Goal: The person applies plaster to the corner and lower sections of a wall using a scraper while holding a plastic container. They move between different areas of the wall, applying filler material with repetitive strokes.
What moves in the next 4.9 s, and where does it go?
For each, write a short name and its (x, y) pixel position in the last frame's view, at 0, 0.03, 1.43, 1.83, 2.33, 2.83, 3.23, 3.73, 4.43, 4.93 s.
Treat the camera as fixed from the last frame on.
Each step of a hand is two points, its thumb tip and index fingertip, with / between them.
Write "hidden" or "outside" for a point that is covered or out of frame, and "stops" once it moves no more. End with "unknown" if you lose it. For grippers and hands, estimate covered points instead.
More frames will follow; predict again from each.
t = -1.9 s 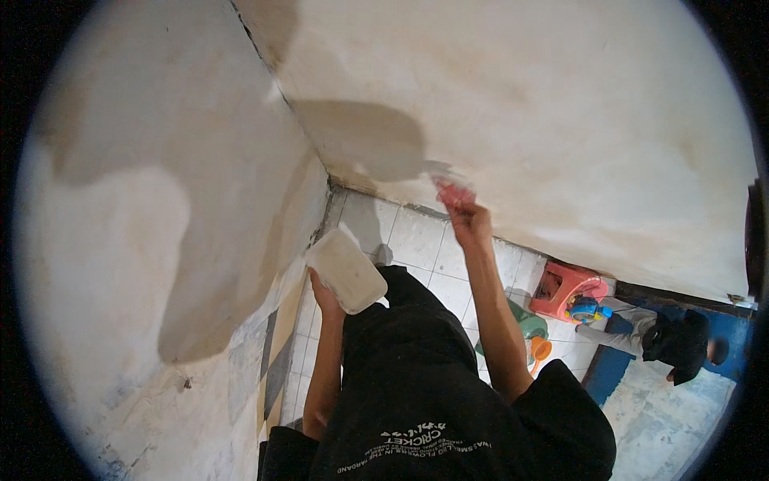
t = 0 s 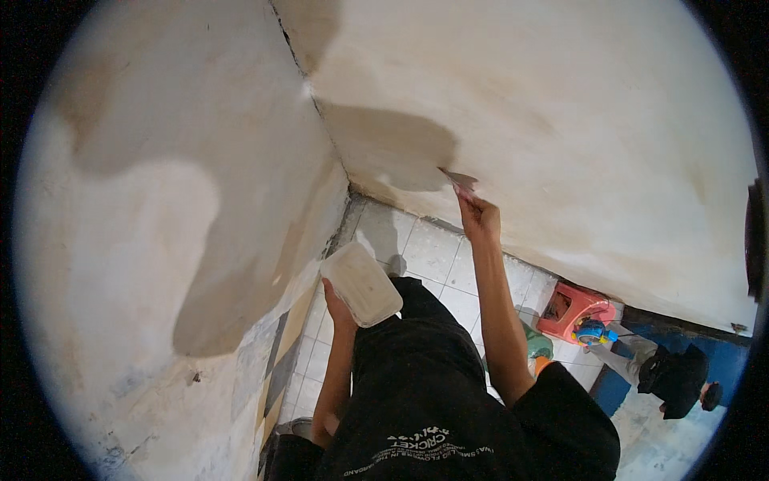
white plastic container: (362, 285) (358, 287) (375, 278) (357, 284) (358, 289) (358, 293) (373, 279) (411, 252) (422, 261) (393, 256)
red plastic scraper: (464, 192) (459, 196) (481, 190) (472, 230) (456, 221) (448, 215) (469, 207) (434, 271) (435, 267) (468, 245)
right hand: (474, 197)/(468, 185) (467, 201)/(460, 189) (489, 189)/(481, 189) (479, 226)/(474, 216) (463, 219)/(458, 210) (455, 210)/(452, 199) (489, 217)/(482, 204) (450, 272)/(452, 262) (455, 257)/(453, 249) (491, 257)/(482, 252)

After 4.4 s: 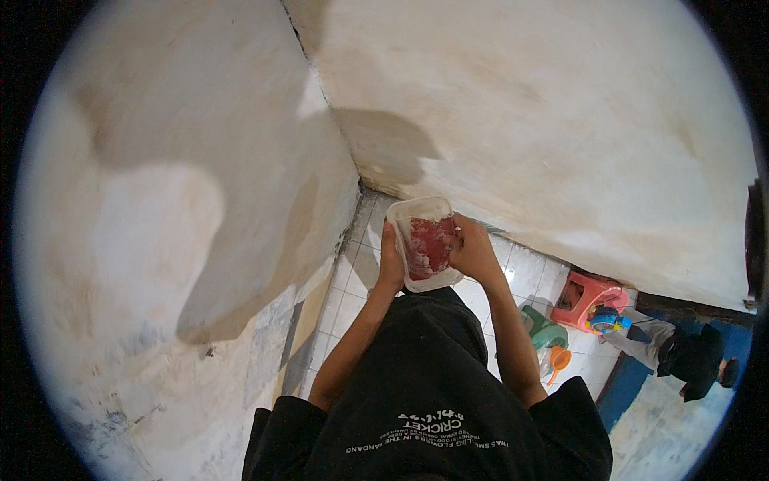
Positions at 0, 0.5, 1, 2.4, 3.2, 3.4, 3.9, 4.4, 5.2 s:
white plastic container: (419, 243) (393, 242) (360, 273) (376, 273) (367, 277) (372, 273) (356, 267) (379, 252) (448, 314)
red plastic scraper: (431, 245) (462, 224) (454, 161) (466, 183) (494, 173) (504, 195) (461, 171) (519, 184) (486, 327)
left hand: (386, 223)/(412, 215) (354, 235)/(374, 222) (321, 270)/(338, 255) (339, 268)/(357, 253) (331, 273)/(351, 258) (338, 266)/(359, 253) (318, 263)/(336, 248) (341, 247)/(361, 233) (416, 297)/(440, 289)
right hand: (449, 235)/(447, 227) (485, 234)/(475, 230) (456, 162)/(454, 153) (470, 180)/(465, 178) (509, 176)/(499, 169) (515, 205)/(508, 192) (476, 164)/(467, 157) (526, 182)/(518, 173) (505, 334)/(499, 335)

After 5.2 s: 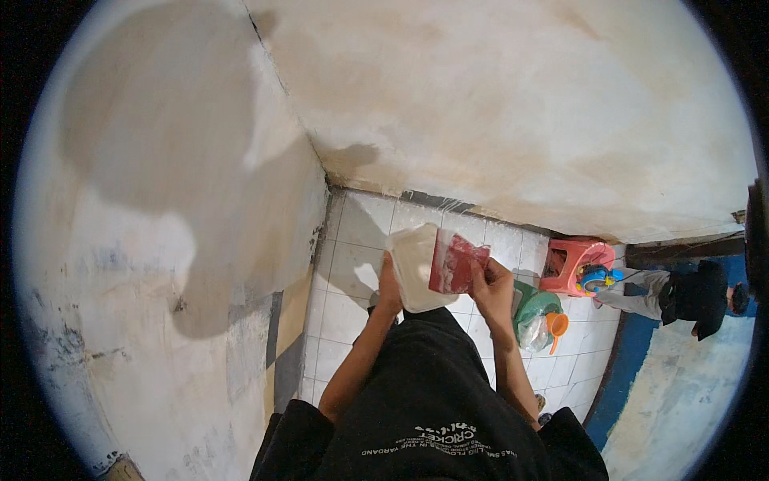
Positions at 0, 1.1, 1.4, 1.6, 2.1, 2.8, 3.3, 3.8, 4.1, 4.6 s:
white plastic container: (421, 268) (511, 253) (521, 258) (529, 260) (533, 283) (556, 321) (585, 326) (591, 325) (592, 322) (571, 343)
red plastic scraper: (457, 262) (534, 248) (541, 254) (547, 258) (553, 285) (575, 322) (603, 327) (608, 324) (603, 319) (592, 342)
left hand: (384, 254)/(408, 246) (491, 236)/(511, 231) (501, 241)/(522, 236) (508, 245)/(529, 240) (513, 265)/(531, 262) (546, 300)/(560, 303) (578, 308)/(588, 309) (584, 309)/(591, 314) (583, 309)/(590, 312) (564, 333)/(567, 334)
right hand: (477, 264)/(472, 269) (538, 245)/(541, 251) (547, 248)/(550, 254) (553, 255)/(555, 260) (557, 283)/(556, 288) (579, 322)/(580, 328) (606, 329)/(606, 334) (607, 326)/(607, 329) (603, 322)/(604, 324) (593, 346)/(593, 345)

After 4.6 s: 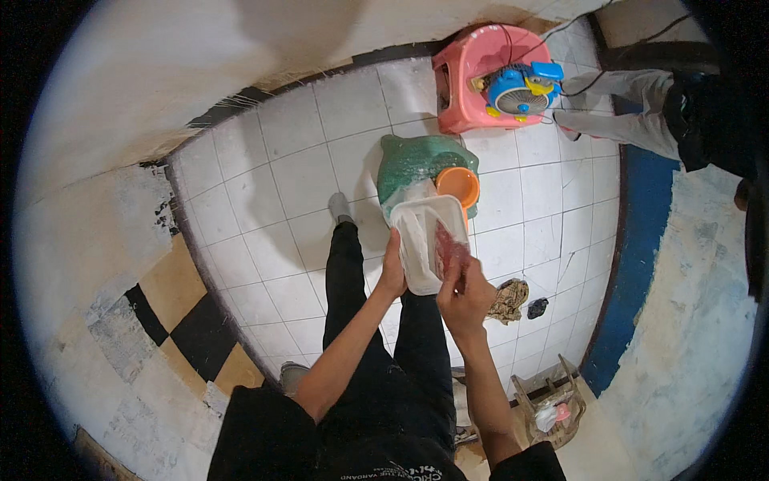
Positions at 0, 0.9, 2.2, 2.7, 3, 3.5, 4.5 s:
white plastic container: (428, 244) (431, 227) (417, 197) (421, 197) (423, 200) (428, 208) (419, 214)
red plastic scraper: (451, 251) (442, 227) (426, 196) (430, 196) (432, 199) (436, 207) (430, 214)
orange water dipper: (458, 188) (458, 188) (480, 202) stops
left hand: (391, 228)/(420, 222) (401, 212)/(417, 210) (387, 183)/(405, 181) (392, 180)/(408, 180) (393, 184)/(411, 184) (399, 191)/(415, 191) (390, 199)/(407, 196)
right hand: (454, 260)/(457, 257) (490, 231)/(490, 226) (474, 234)/(470, 240) (475, 233)/(473, 243) (474, 234)/(474, 237) (476, 236)/(474, 240) (487, 235)/(476, 252)

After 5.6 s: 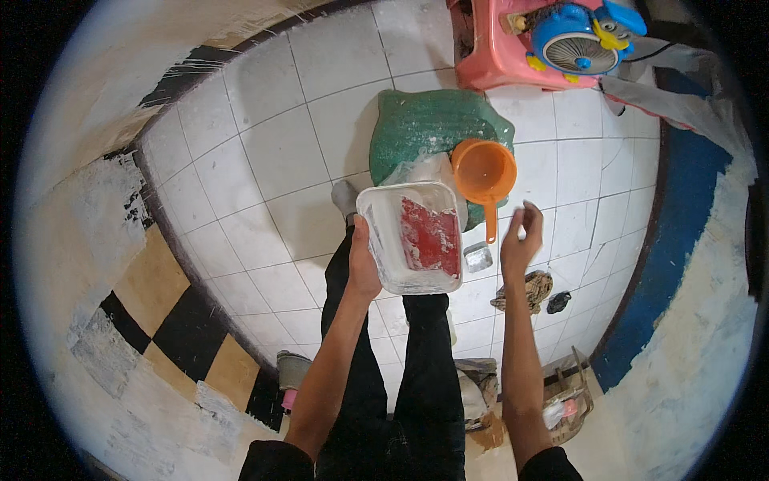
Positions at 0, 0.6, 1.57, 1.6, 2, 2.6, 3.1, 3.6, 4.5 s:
white plastic container: (411, 238) (435, 342) (199, 435) (193, 429) (134, 396) (83, 350) (35, 258) hidden (32, 232)
red plastic scraper: (430, 238) (471, 395) outside outside hidden hidden hidden hidden hidden
left hand: (353, 217)/(387, 204) (328, 339)/(390, 285) (141, 400)/(155, 375) (136, 394)/(149, 370) (105, 371)/(107, 345) (73, 332)/(69, 309) (37, 259)/(37, 228) unknown
right hand: (519, 213)/(525, 204) (496, 415)/(536, 403) outside outside unknown

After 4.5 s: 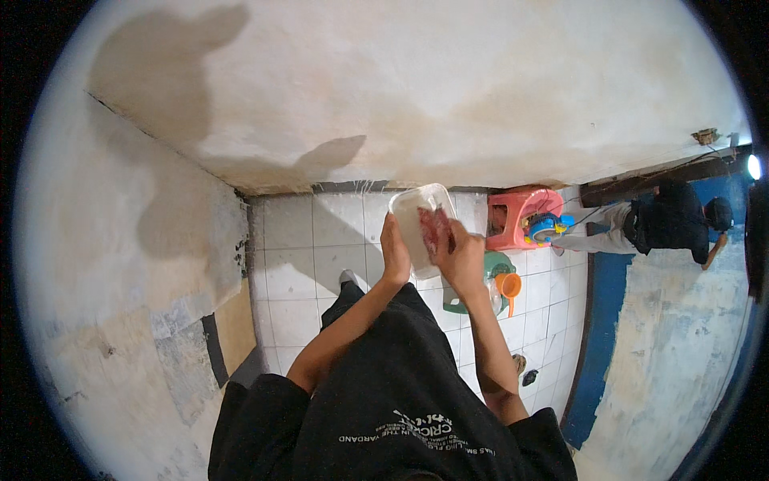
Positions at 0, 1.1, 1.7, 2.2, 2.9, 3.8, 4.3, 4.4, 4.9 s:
red plastic scraper: (435, 230) (438, 229) (423, 237) (427, 234) (427, 236) (419, 237) (416, 237) (424, 236) (438, 231)
right hand: (440, 228)/(444, 225) (443, 230)/(446, 231) (430, 234)/(432, 236) (433, 231)/(435, 231) (432, 237)/(433, 234) (426, 235)/(429, 236) (425, 234)/(427, 236) (429, 234)/(432, 234) (446, 232)/(449, 231)

